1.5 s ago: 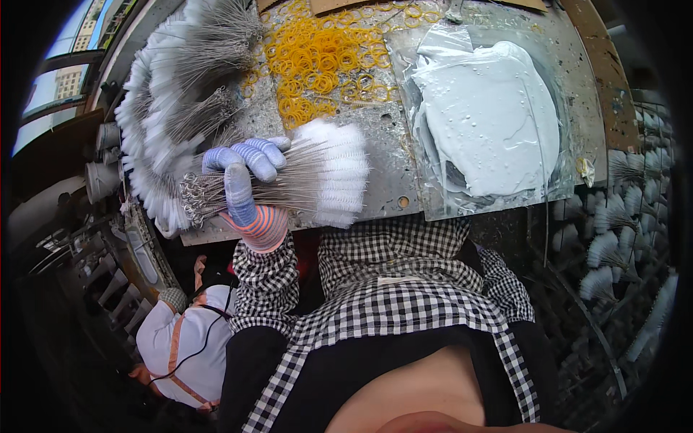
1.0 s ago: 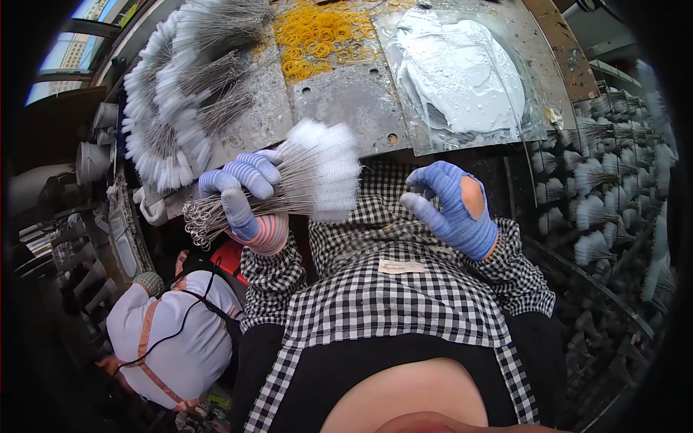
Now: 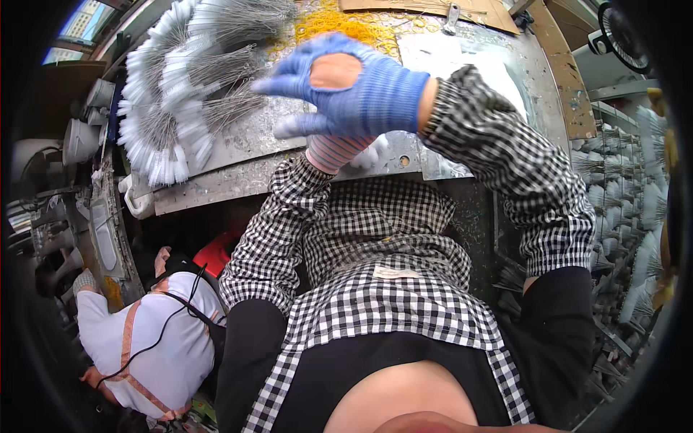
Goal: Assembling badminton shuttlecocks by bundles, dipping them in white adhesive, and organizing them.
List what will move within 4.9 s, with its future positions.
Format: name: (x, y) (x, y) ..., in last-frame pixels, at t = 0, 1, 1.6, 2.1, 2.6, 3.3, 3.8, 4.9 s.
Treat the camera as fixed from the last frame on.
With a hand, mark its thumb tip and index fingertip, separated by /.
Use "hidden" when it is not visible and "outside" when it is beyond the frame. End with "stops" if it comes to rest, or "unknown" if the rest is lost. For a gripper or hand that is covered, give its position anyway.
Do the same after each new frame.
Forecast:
bundle of white-bristled wire brushes: (366, 154) (357, 113) hidden hidden hidden hidden hidden hidden
left hand: (381, 118)/(369, 85) (335, 69)/(362, 57) (395, 124)/(410, 115) (382, 92)/(395, 82) (397, 65)/(413, 59) (389, 113)/(404, 106) (392, 83)/(409, 79) (505, 49)/(517, 53)
right hand: (264, 129)/(227, 68) (334, 125)/(328, 90) (347, 135)/(348, 114) (346, 122)/(347, 98) (342, 112)/(347, 93) (342, 127)/(342, 98) (338, 121)/(347, 104) (437, 53)/(445, 29)

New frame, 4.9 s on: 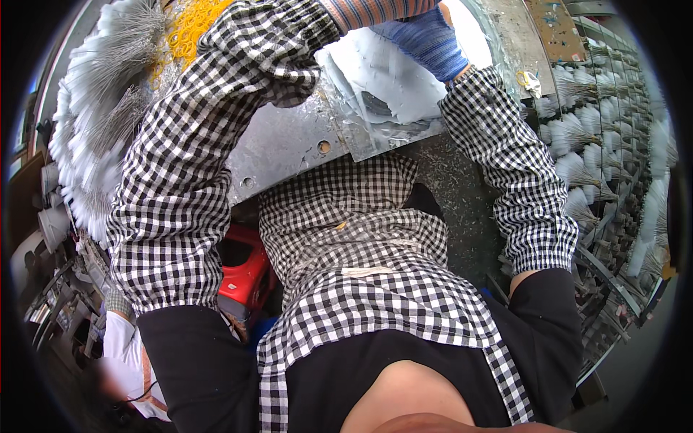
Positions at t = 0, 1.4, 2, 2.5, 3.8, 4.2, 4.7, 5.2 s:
bundle of white-bristled wire brushes: hidden hidden hidden (430, 1) (185, 115) (203, 141) (202, 110) (221, 116)
yellow rubber band: hidden hidden hidden hidden hidden (254, 30) (225, 31) (185, 63)
left hand: outside (446, 7)/(467, 2) (465, 12)/(481, 9) outside (261, 143)/(256, 144) (275, 133)/(273, 131) (220, 43)/(213, 42) (264, 77)/(256, 55)
right hand: (368, 5)/outside (389, 3)/outside (400, 44)/(408, 28) (365, 23)/(375, 9) (357, 180)/(341, 159) (259, 30)/(254, 26) (232, 24)/(226, 32) (212, 93)/(192, 11)

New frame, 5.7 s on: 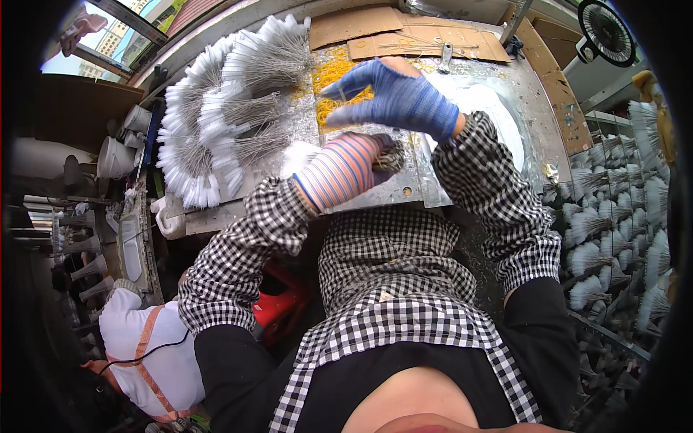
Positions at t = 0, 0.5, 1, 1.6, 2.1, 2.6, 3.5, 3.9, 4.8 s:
bundle of white-bristled wire brushes: (341, 160) (350, 189) (349, 167) (348, 173) (338, 174) (346, 171) (433, 113) (468, 122) (412, 113)
yellow rubber band: (384, 158) hidden hidden hidden hidden hidden hidden (482, 128) hidden
left hand: (386, 168)/(380, 148) (384, 160)/(386, 138) (372, 171)/(367, 152) (341, 185)/(359, 176) (315, 189)/(340, 172) (314, 170)/(337, 146) (463, 97)/(460, 84) (465, 119)/(478, 111) (452, 46)/(447, 42)
right hand: (336, 122)/(326, 94) (341, 137)/(323, 114) (449, 143)/(453, 115) (446, 207)/(444, 199) (463, 178)/(454, 174) (471, 180)/(462, 175) (445, 136)/(455, 124) (447, 134)/(447, 122) (445, 108)/(450, 100)

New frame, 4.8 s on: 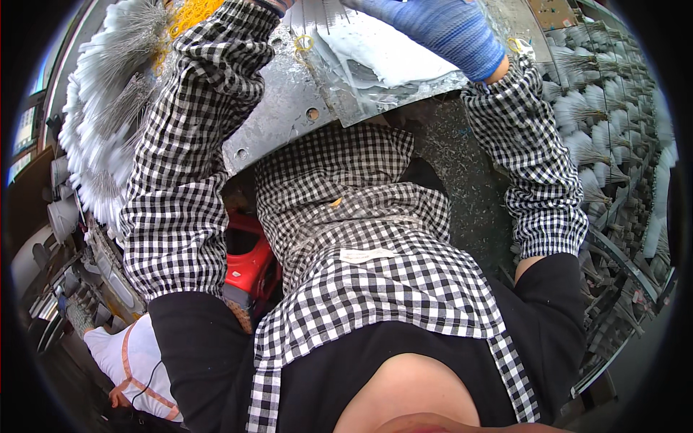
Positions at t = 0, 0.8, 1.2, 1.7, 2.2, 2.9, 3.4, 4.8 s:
bundle of white-bristled wire brushes: (319, 13) (421, 7) outside (242, 92) (218, 115) (195, 155) (194, 153) (245, 37)
yellow rubber band: hidden (426, 6) (418, 1) hidden hidden hidden (173, 215) (201, 5)
left hand: outside outside (391, 1)/outside (232, 116)/(251, 84) (222, 142)/(234, 114) (158, 181)/(172, 132) (147, 172)/(168, 119) (269, 33)/(272, 22)
right hand: outside (371, 9)/outside (367, 26)/(372, 11) (391, 390)/(411, 316) (342, 351)/(369, 308) (360, 226)/(349, 216) (359, 205)/(351, 199) (322, 100)/(321, 80)

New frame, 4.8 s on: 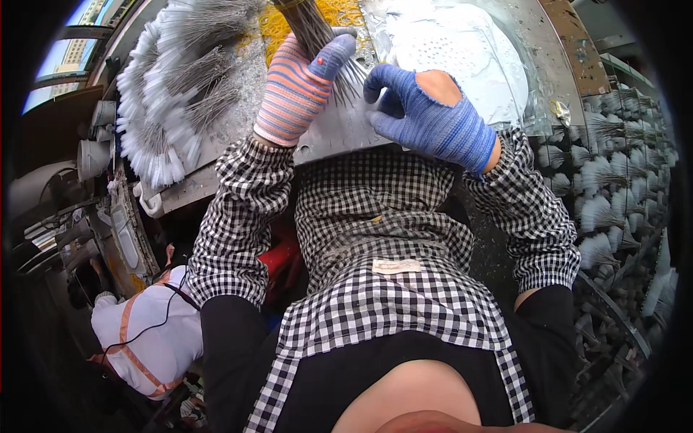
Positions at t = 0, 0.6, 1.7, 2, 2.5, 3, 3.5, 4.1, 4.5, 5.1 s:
bundle of white-bristled wire brushes: (323, 45) hidden (461, 28) (243, 67) (287, 132) (266, 130) (248, 136) (252, 136) (280, 131) (313, 71)
yellow rubber band: (290, 4) hidden (471, 32) (157, 94) hidden hidden hidden hidden (210, 130) (269, 18)
left hand: (347, 48)/(348, 38) (473, 13)/outside (450, 36)/(474, 13) (204, 58)/(219, 40) (278, 148)/(298, 124) (257, 151)/(270, 127) (231, 156)/(244, 131) (214, 170)/(232, 134) (235, 128)/(269, 91) (344, 91)/(320, 41)
right hand: (378, 119)/(380, 101) (438, 50)/(439, 41) (429, 45)/(422, 31) (496, 112)/(506, 92) (425, 188)/(427, 177) (413, 194)/(414, 183) (404, 198)/(403, 188) (410, 202)/(410, 193) (408, 160)/(410, 146) (358, 95)/(359, 63)

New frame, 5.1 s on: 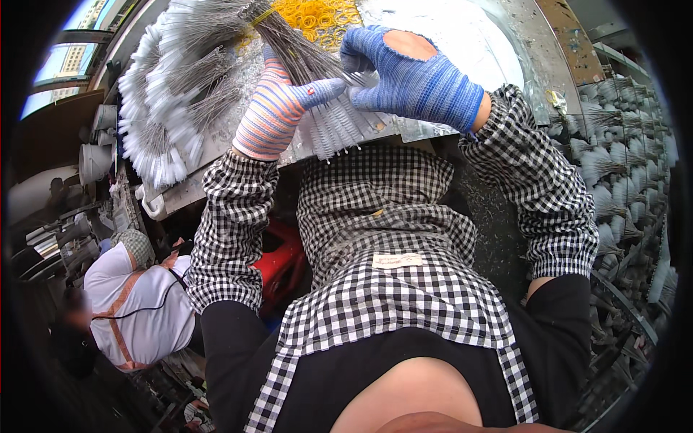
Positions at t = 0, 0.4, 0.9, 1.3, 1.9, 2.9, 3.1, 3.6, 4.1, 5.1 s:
bundle of white-bristled wire brushes: (309, 67) (311, 62) (331, 41) (372, 49) (449, 57) (410, 117) (296, 91) (169, 67) (173, 65) outside
yellow rubber band: (263, 16) hidden hidden hidden (458, 63) (264, 62) (230, 71) hidden hidden hidden
left hand: (341, 86)/(315, 37) (327, 70)/(319, 35) (341, 52)/(330, 27) (400, 5)/outside (436, 40)/(449, 35) (385, 100)/(412, 90) (270, 69)/(258, 53) (133, 36)/(136, 36) (137, 29)/(140, 34) outside
right hand: (354, 89)/(355, 57) (366, 94)/(350, 87) (365, 81)/(368, 71) (401, 40)/(409, 31) (436, 57)/(436, 48) (482, 63)/(487, 55) outside outside outside outside

